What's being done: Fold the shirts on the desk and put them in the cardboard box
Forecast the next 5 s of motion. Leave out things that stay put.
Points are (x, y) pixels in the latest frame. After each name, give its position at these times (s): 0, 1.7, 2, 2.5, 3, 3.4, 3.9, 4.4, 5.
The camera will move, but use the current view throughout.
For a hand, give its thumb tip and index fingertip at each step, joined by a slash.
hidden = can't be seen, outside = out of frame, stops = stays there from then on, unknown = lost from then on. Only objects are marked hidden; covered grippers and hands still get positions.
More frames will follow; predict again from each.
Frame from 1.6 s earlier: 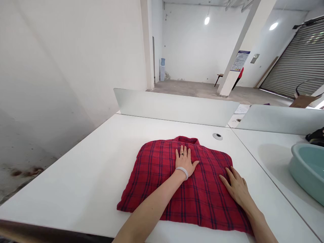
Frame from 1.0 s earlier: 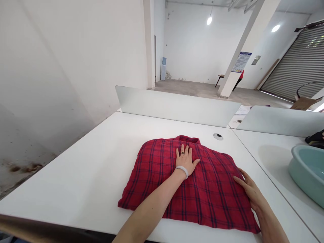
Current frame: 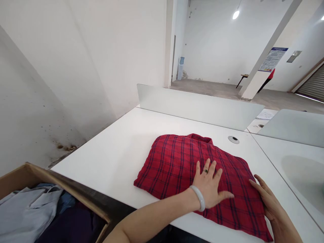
red plaid shirt: (198, 179) (200, 177) (174, 168) (170, 173) (174, 171) (171, 172) (169, 168) (170, 166) (170, 169)
left hand: (234, 193)/(222, 169) (221, 239)/(211, 199) (204, 240)/(192, 201) (187, 226)/(186, 211) (150, 198)/(142, 182) (153, 201)/(154, 188) (179, 214)/(182, 201) (188, 211)/(193, 197) (188, 209)/(192, 199)
right hand: (245, 182)/(253, 174) (236, 165)/(236, 162) (175, 144)/(176, 139) (158, 149)/(161, 144) (162, 144)/(154, 137) (160, 140)/(155, 138) (173, 135)/(171, 133) unknown

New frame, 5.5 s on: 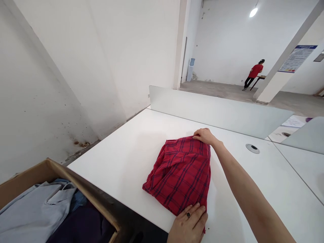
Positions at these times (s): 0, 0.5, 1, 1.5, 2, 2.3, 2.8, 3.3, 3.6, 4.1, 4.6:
red plaid shirt: (182, 175) (182, 176) (184, 180) (184, 179) (182, 175) (182, 175) (184, 177) (185, 184) (183, 192) (181, 203) (178, 200)
left hand: (202, 224)/(208, 215) (209, 237)/(210, 217) (170, 201)/(171, 187) (168, 203)/(175, 189) outside/(210, 228) outside/(212, 231) (160, 178)/(155, 166) (163, 187)/(159, 169) (145, 218)/(142, 198) outside (155, 240)/(165, 220)
right hand: (193, 137)/(195, 139) (196, 137)/(193, 134) (183, 154)/(180, 153) (163, 157)/(164, 146) (204, 149)/(205, 144) (200, 153)/(203, 147) (210, 151)/(210, 150) (204, 154)/(203, 155) (200, 157)/(199, 155) (195, 149)/(199, 142) (192, 162)/(195, 160)

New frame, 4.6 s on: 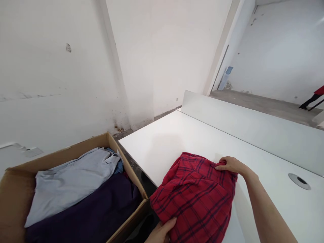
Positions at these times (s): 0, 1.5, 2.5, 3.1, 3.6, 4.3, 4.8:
red plaid shirt: (196, 197) (65, 229) (74, 233) (84, 224) (118, 199) hidden hidden
left hand: (176, 216)/(182, 208) (18, 241)/(12, 218) outside/(13, 233) outside/(65, 221) (109, 187)/(112, 172) (242, 164)/(236, 158) (241, 166)/(235, 156)
right hand: (216, 168)/(219, 167) (122, 183)/(122, 182) (122, 197)/(119, 186) (124, 204)/(123, 202) (191, 178)/(193, 182) (267, 192)/(273, 199) (264, 188)/(266, 191)

